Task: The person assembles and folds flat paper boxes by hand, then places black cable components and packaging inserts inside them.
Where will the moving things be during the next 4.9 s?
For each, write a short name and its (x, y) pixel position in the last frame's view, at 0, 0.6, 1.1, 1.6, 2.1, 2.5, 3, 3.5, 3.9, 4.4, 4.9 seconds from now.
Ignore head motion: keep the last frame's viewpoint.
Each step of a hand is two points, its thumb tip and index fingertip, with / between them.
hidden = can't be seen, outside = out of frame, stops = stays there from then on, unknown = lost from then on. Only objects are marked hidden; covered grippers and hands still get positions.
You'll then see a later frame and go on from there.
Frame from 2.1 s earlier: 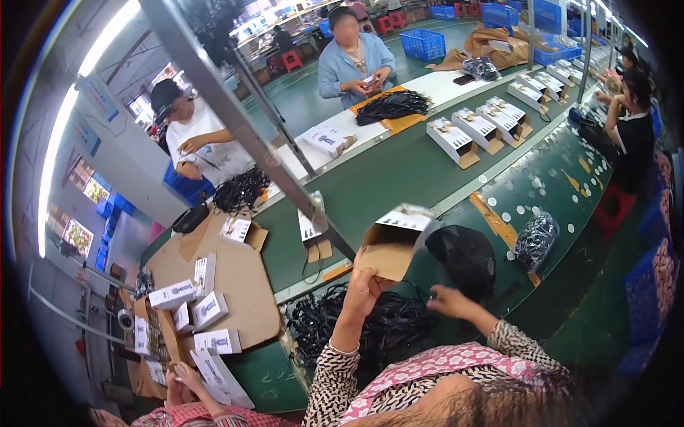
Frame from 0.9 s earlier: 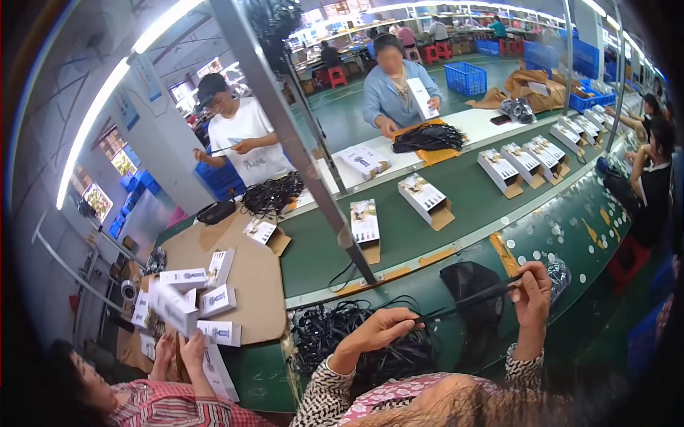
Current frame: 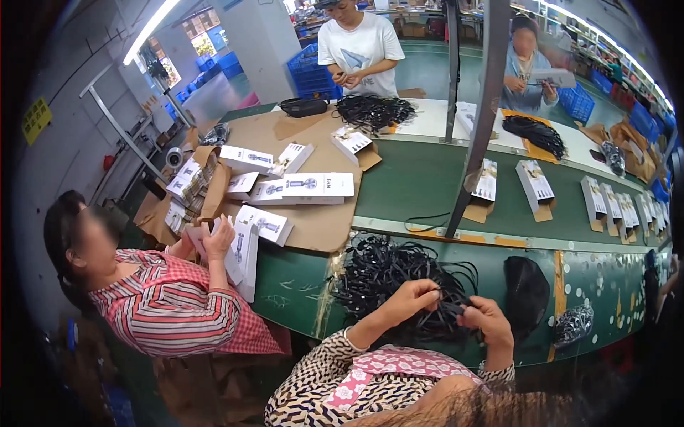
white printed paper box: (302, 189) (302, 189) (309, 186) (294, 191) (481, 323) (502, 307) (517, 209) (542, 171) stops
black lanyard strap: (451, 304) (433, 270) (417, 315) (449, 323) (555, 294) (516, 282) hidden hidden hidden hidden hidden
black lanyard strap: (425, 222) (425, 222) (425, 222) (425, 222) (425, 222) (425, 222) (476, 225) (513, 226) (521, 229) (554, 227) (571, 218)
left hand: (438, 295)/(441, 298) (396, 240)/(391, 229) (357, 200)/(352, 181) (339, 176)/(337, 170) (456, 281)/(448, 280) (493, 283)/(486, 282) (498, 228)/(492, 211) (478, 254)/(476, 234) (473, 242)/(475, 230) stops
right hand: (465, 310)/(460, 313) (436, 260)/(430, 273) (418, 306)/(413, 316) (451, 309)/(446, 316) (582, 265)/(568, 274) (512, 295)/(518, 285) (483, 324)/(482, 326) (508, 244)/(511, 234) (527, 233)/(526, 229) (555, 233)/(554, 235) (570, 223)/(569, 220)

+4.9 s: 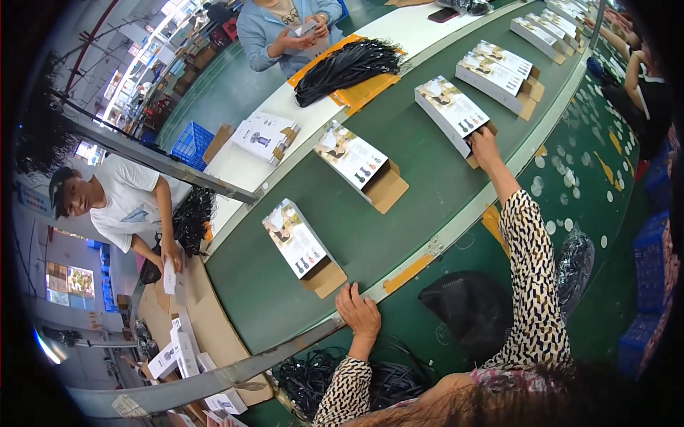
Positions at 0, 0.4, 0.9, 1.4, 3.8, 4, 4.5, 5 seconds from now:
white printed paper box: hidden hidden (184, 351) (184, 351) (202, 376) (267, 392) (345, 384) (347, 395)
black lanyard strap: hidden hidden hidden hidden (363, 401) (377, 384) (348, 364) (363, 381)
left hand: (367, 298)/(354, 285) (363, 297)/(351, 284) (368, 324)/(359, 312) (332, 419)/(322, 413) (204, 393)/(198, 385) (233, 418)/(243, 404) (297, 408)/(320, 402) (305, 400)/(327, 394)
right hand: (473, 133)/(469, 130) (491, 140)/(493, 126) (392, 391)/(386, 382) (379, 401)/(375, 396) (329, 407)/(332, 411) (340, 412)/(341, 415) (303, 422)/(310, 416) outside/(327, 426)

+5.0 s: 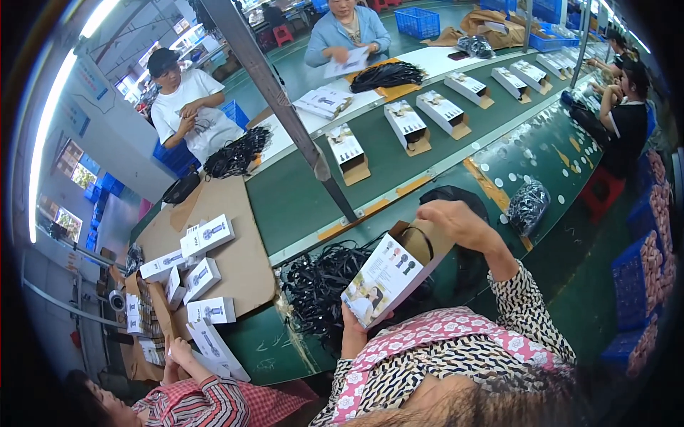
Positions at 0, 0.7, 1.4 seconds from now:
white printed paper box: (393, 273) (431, 237) (334, 158)
black lanyard strap: (418, 239) (458, 230) (347, 168)
left hand: (344, 289)/(370, 278) (373, 254)/(400, 251) (389, 285)/(393, 287)
right hand: (425, 224)/(420, 216) (479, 215)/(470, 200) (398, 233)/(403, 226)

